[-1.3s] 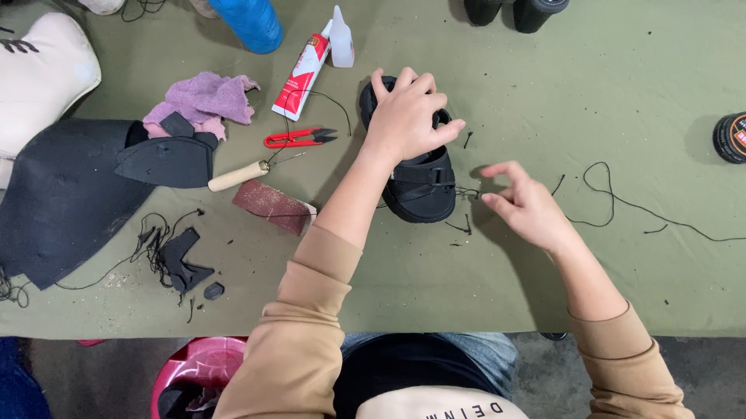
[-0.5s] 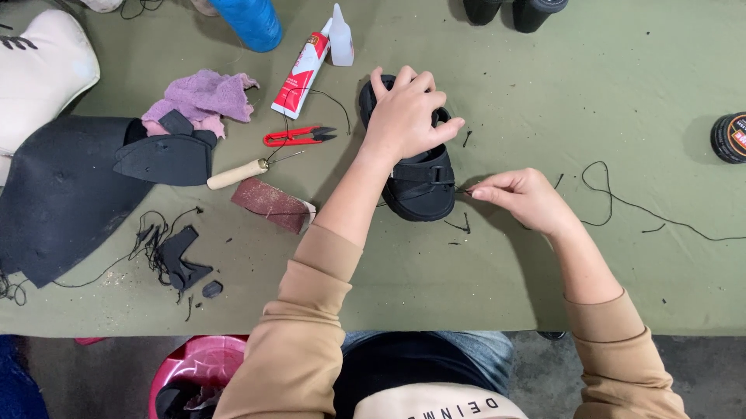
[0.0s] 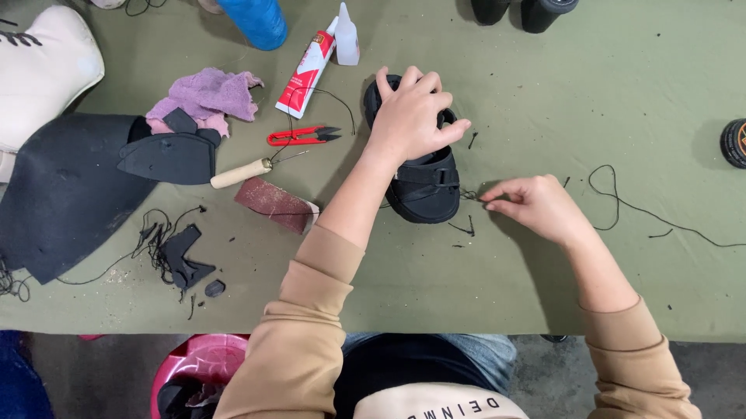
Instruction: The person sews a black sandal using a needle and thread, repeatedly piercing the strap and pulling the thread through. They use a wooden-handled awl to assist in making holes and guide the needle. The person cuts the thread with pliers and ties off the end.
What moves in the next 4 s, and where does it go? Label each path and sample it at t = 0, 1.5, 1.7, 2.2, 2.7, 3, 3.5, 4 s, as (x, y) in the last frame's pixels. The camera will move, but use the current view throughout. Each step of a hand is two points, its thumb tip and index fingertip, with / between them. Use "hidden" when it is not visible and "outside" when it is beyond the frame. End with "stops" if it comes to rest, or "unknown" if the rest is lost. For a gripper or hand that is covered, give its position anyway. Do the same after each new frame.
left hand: (467, 123)/(436, 121) (468, 124)/(437, 119) (468, 123)/(437, 119) (468, 123)/(439, 118) (467, 123)/(436, 120) (467, 122)/(436, 121) (462, 101)/(456, 93) (365, 218)/(356, 186)
right hand: (487, 206)/(484, 203) (497, 196)/(478, 198) (493, 198)/(475, 202) (476, 199)/(475, 202) (490, 182)/(484, 171) (486, 191)/(484, 194) (494, 194)/(486, 190) (494, 201)/(496, 202)

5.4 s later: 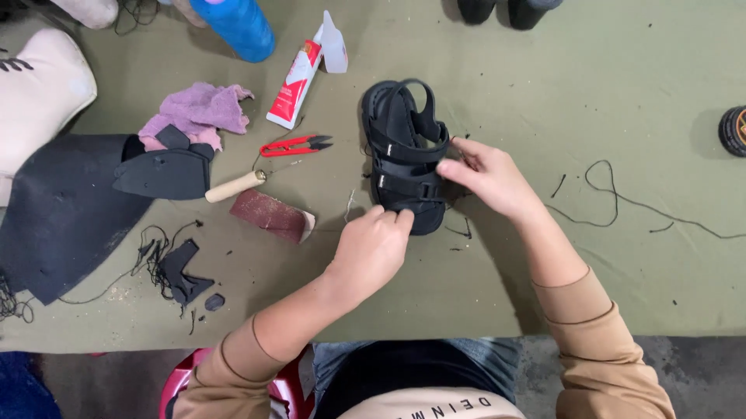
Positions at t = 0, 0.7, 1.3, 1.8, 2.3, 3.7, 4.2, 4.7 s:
long black thread: (457, 192) (459, 190) (481, 125) (522, 150) (525, 151) (501, 150) (504, 144) (494, 145)
left hand: (402, 228)/(398, 230) (417, 210)/(423, 223) (391, 162)/(397, 164) (400, 167)/(407, 165) (397, 170)/(408, 170) (410, 218)/(406, 227) (418, 198)/(410, 211) (404, 178)/(398, 182)
right hand: (436, 169)/(446, 150) (438, 162)/(449, 156) (496, 122)/(510, 83) (420, 160)/(401, 113) (421, 157)/(402, 111) (454, 218)/(461, 219) (461, 221)/(469, 229) (459, 221)/(468, 227)

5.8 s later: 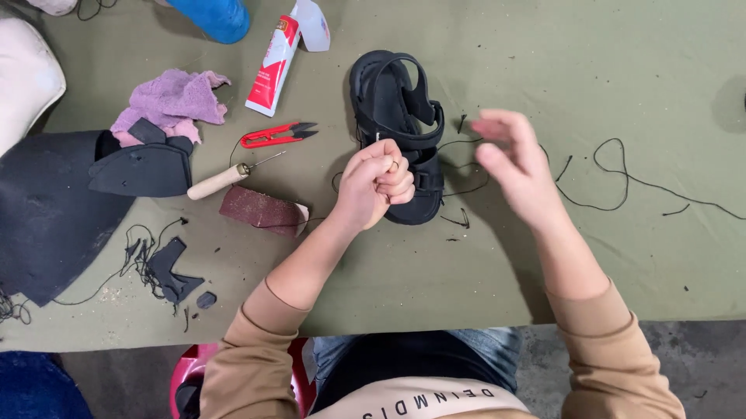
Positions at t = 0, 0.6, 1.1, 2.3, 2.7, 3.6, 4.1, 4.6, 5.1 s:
black sandal: (397, 135) (393, 129) (394, 127) (356, 148) (365, 146) (362, 144) (391, 139) stops
long black thread: (464, 142) (501, 130) (502, 124) (487, 172) (484, 172) (483, 170) (514, 168) (515, 169) (529, 172)
left hand: (393, 166)/(388, 171) (396, 156)/(391, 161) (392, 152)/(388, 159) (366, 230)/(367, 230) (377, 227)/(374, 229) (368, 210)/(375, 227) (385, 198)/(395, 212) (382, 201)/(393, 215) (392, 198)/(407, 206)
right hand: (472, 151)/(478, 118) (413, 168)/(416, 87) (416, 163)/(421, 83) (400, 225)/(418, 174) (402, 223)/(424, 172) (408, 221)/(421, 169) (442, 196)/(436, 168) (446, 185)/(436, 174) (458, 175)/(448, 162)

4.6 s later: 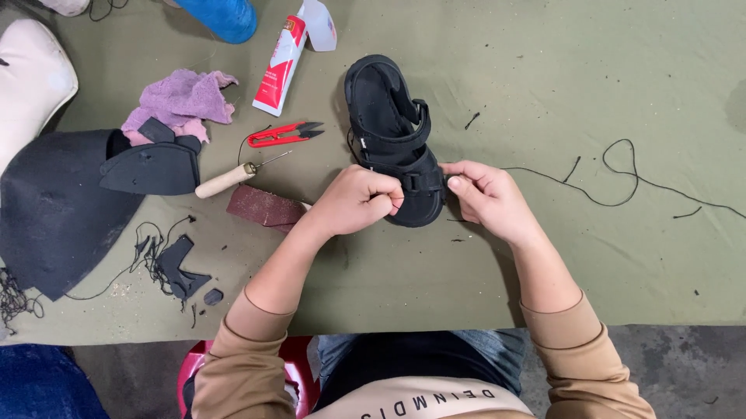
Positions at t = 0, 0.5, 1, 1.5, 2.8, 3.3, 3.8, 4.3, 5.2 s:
red thread snips: (284, 135) (284, 135) (284, 135) (284, 135) (284, 135) (290, 134) (282, 141) (278, 131) (441, 163)
long black thread: (519, 169) (532, 172) (474, 175) (483, 178) (459, 183) (467, 170) stops
left hand: (384, 201)/(395, 215) (394, 197)/(409, 206) (234, 169)/(236, 142) (270, 180)/(271, 151) (373, 179)/(359, 130) (278, 154)/(278, 126) (264, 156)/(266, 139) (263, 156)/(272, 135) (442, 184)/(416, 152)
right hand: (449, 185)/(439, 174) (461, 175)/(451, 162) (497, 156)/(491, 141) (588, 134)/(586, 116) (458, 189)/(462, 185) (474, 179)/(469, 183) (466, 190)/(463, 189) stops

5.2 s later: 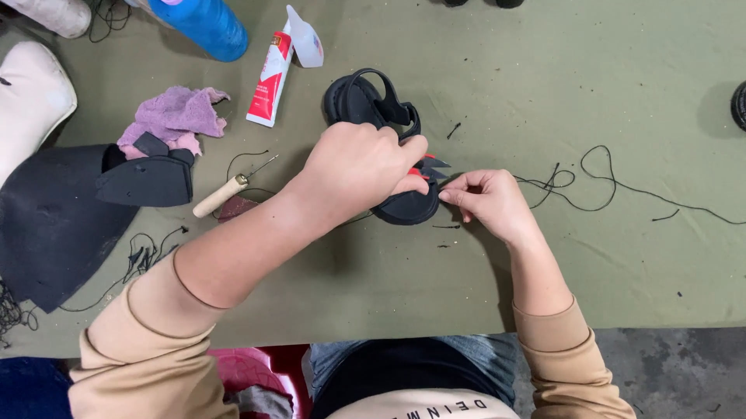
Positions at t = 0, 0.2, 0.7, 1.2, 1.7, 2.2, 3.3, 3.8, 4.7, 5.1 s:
black sandal: (379, 120) (379, 120) (379, 120) (379, 120) (379, 120) (379, 120) (379, 120) (341, 154) (375, 169) (384, 175)
red thread snips: (420, 168) (427, 175) hidden hidden hidden hidden (243, 140) (203, 145) (196, 147) (196, 147)
wooden-handled awl: (230, 190) (230, 190) (230, 190) (230, 190) (230, 190) (230, 190) (230, 190) (230, 190) (227, 186) (309, 259)
long black thread: (449, 178) (447, 176) (524, 182) (527, 181) (527, 181) (528, 183) (484, 182) stops
left hand: (422, 188)/(397, 158) (417, 188)/(410, 157) (422, 181)/(416, 187) (425, 177)/(416, 192) (425, 179)/(420, 193) (424, 174)/(428, 194) (247, 153)/(239, 133) (210, 160)/(194, 132) (236, 195)/(226, 177) (301, 261)/(316, 253)
right hand: (447, 198)/(445, 198) (449, 194)/(446, 197) (448, 194)/(449, 202) (447, 189)/(456, 206) (447, 201)/(452, 204) (444, 193)/(452, 203) (435, 212)/(437, 191) (428, 210)/(435, 182) (435, 206)/(448, 214) (473, 202)/(476, 186)

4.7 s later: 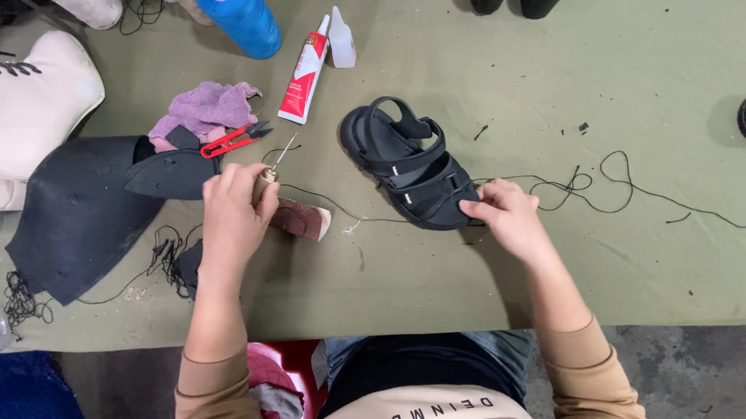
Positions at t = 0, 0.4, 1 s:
wooden-handled awl: (266, 179) (346, 253) (365, 286)
left hand: (274, 188)/(266, 171) (339, 253)/(353, 247) (380, 290)/(383, 283)
right hand: (464, 203)/(476, 212) (505, 200)/(507, 185) (510, 267)/(504, 265)

